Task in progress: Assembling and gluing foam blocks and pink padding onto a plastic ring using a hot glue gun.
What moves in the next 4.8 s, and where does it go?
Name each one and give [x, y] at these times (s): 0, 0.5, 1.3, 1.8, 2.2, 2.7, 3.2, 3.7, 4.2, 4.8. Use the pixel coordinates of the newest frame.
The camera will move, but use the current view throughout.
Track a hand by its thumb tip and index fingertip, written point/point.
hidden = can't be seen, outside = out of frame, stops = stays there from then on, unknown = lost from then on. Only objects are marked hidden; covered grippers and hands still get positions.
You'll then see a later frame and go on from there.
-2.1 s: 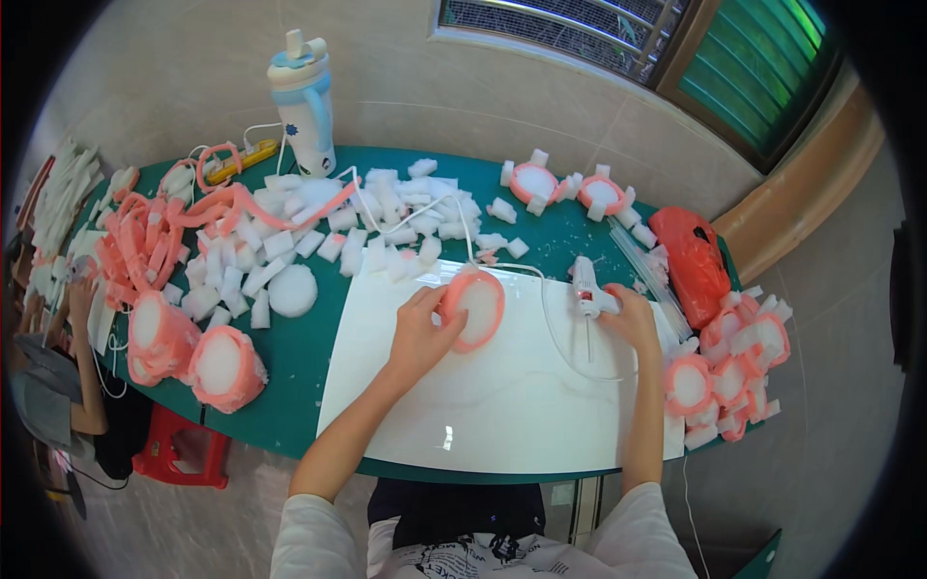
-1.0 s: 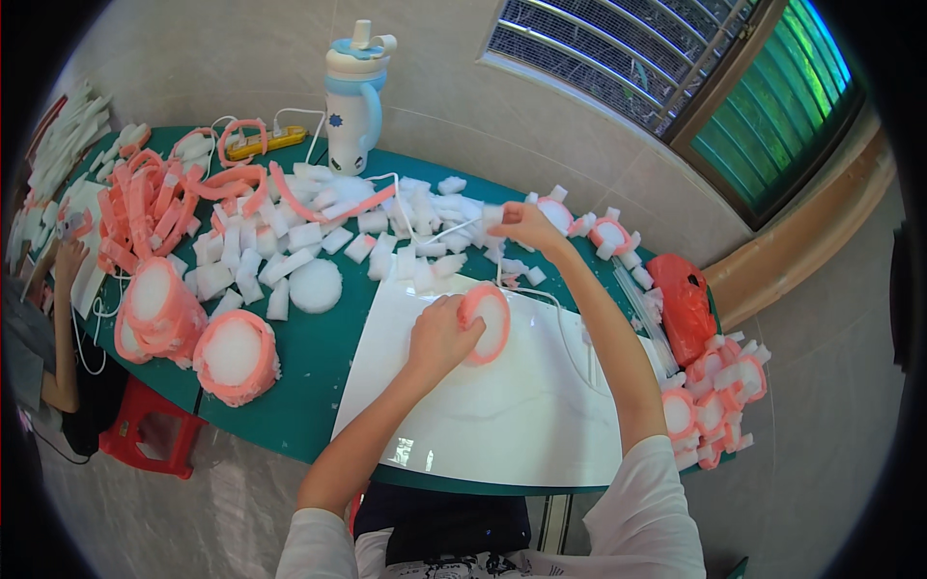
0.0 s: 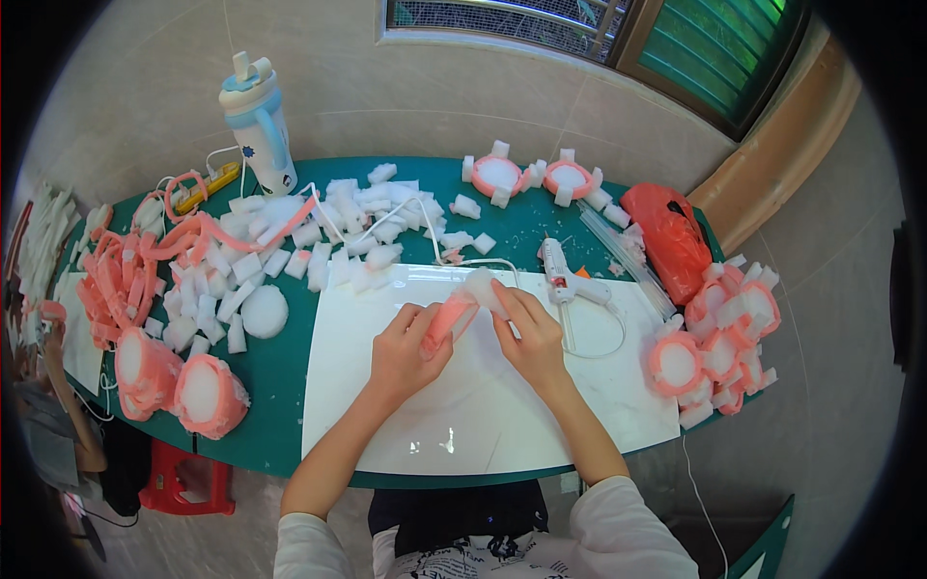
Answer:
white foam block: [484, 289] [483, 299] [484, 304] [486, 306] [485, 306] [483, 308] [483, 309] [485, 310] [487, 311] [492, 308]
left hand: [443, 336]/[436, 307] [446, 340]/[444, 312] [458, 349]/[451, 306] [452, 350]/[452, 309] [451, 350]/[452, 310] [449, 353]/[450, 307] [446, 359]/[446, 309] [448, 358]/[450, 308] [448, 358]/[450, 309] [447, 350]/[451, 300]
right hand: [499, 314]/[497, 285] [506, 319]/[495, 292] [504, 327]/[495, 299] [505, 331]/[495, 298] [508, 334]/[495, 304] [504, 339]/[490, 303] [491, 340]/[487, 300] [490, 341]/[485, 305] [490, 341]/[485, 305] [494, 332]/[492, 300]

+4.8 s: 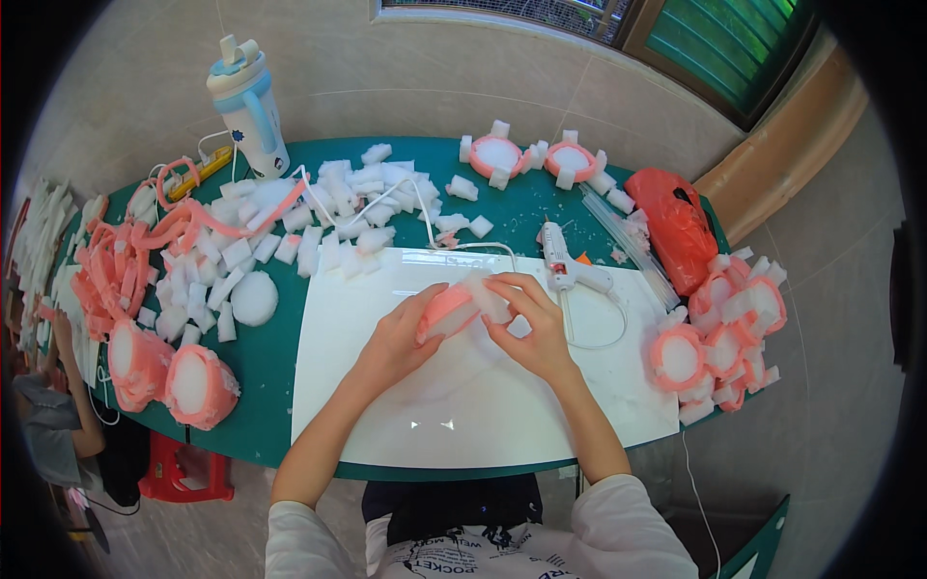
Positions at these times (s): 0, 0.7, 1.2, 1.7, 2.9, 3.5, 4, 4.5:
pink-rimmed white foam disc: [448, 311] [420, 299] [425, 295] [440, 300] [446, 296] stops
white hot glue gun: [561, 262] [561, 262] [561, 262] [561, 262] [561, 262] [561, 262] [555, 261] [587, 243]
white foam block: [487, 295] [460, 316] [450, 323] [452, 332] [457, 332] [462, 329] hidden hidden
left hand: [439, 338]/[444, 286] [423, 312]/[400, 271] [422, 311]/[407, 274] [428, 326]/[423, 272] [436, 315]/[435, 268] [443, 306]/[426, 268] [438, 305]/[423, 273] [442, 308]/[428, 278]
right hand: [488, 321]/[486, 287] [465, 323]/[460, 307] [453, 333]/[454, 310] [453, 333]/[474, 317] [489, 311]/[471, 281] [490, 308]/[478, 273] [585, 290]/[584, 262] [591, 266]/[598, 250]

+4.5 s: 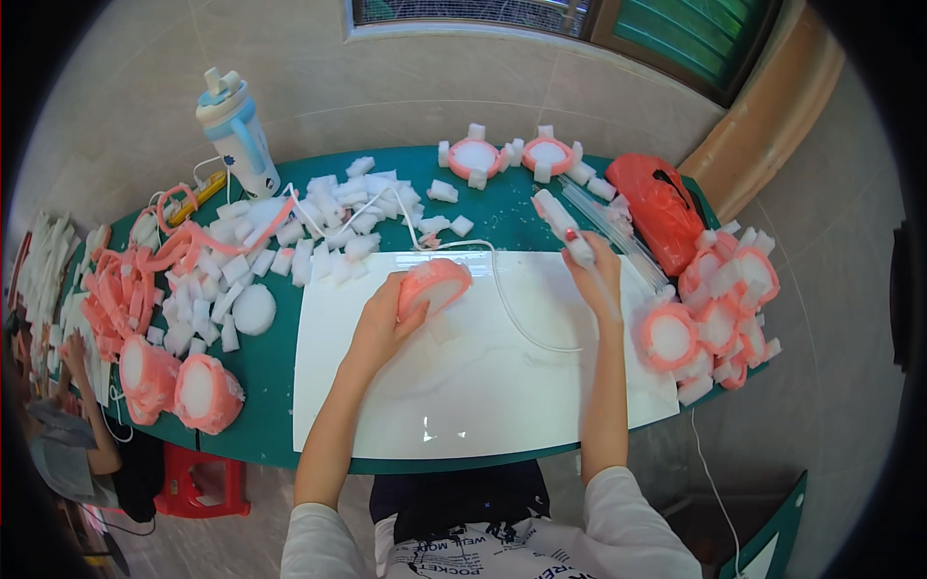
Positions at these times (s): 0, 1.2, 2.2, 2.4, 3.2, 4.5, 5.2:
white hot glue gun: [566, 232] [530, 265] [531, 265] [531, 268] [533, 266] [566, 238] [560, 254]
right hand: [572, 254]/[578, 237] [525, 309]/[523, 309] [530, 311]/[533, 308] [533, 314]/[532, 312] [530, 313]/[532, 307] [557, 254]/[555, 261] [395, 190]/[378, 186]

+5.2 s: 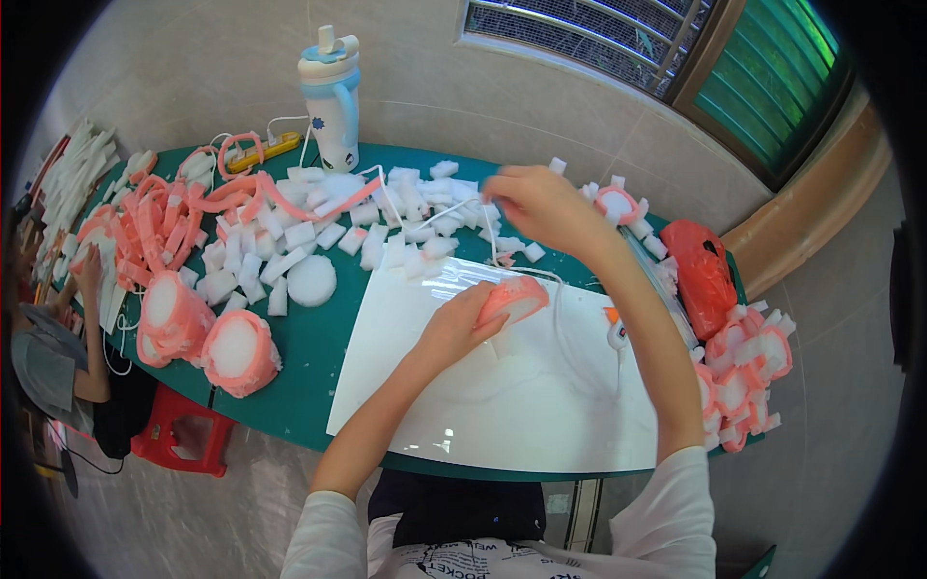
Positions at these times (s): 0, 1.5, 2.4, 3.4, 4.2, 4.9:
white foam block: hidden [564, 291] [531, 300] [529, 301] [530, 302] [522, 304]
right hand: [504, 207]/[489, 199] [562, 313]/[577, 285] [540, 326]/[543, 301] [539, 328]/[538, 303] [543, 330]/[539, 305] [535, 335]/[533, 311]

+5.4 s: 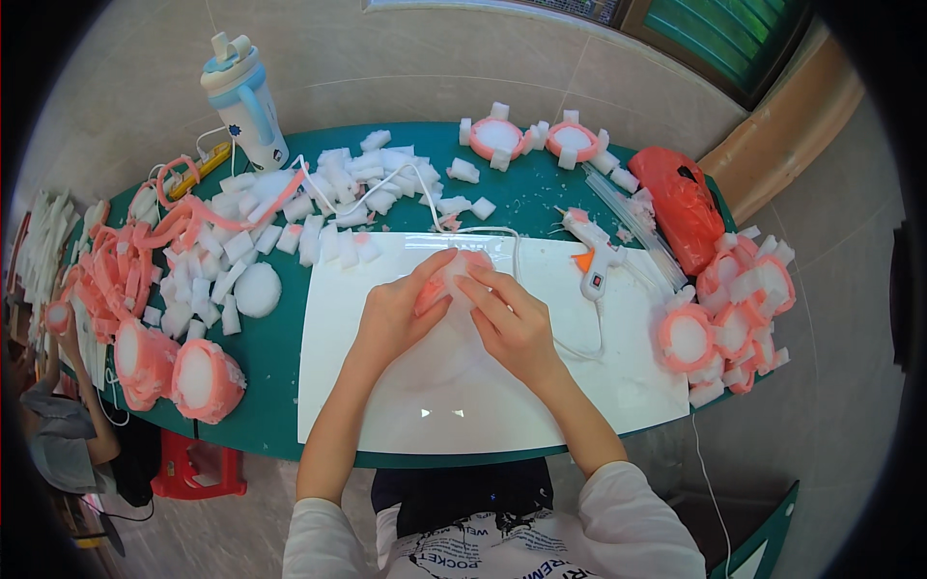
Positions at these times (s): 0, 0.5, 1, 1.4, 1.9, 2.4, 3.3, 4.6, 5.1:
right hand: [480, 303]/[461, 281] [480, 293]/[468, 269] [476, 298]/[466, 272] [468, 305]/[462, 270] [465, 302]/[461, 269] [467, 298]/[458, 271] [470, 299]/[461, 270] [469, 293]/[459, 261] [468, 294]/[458, 260]

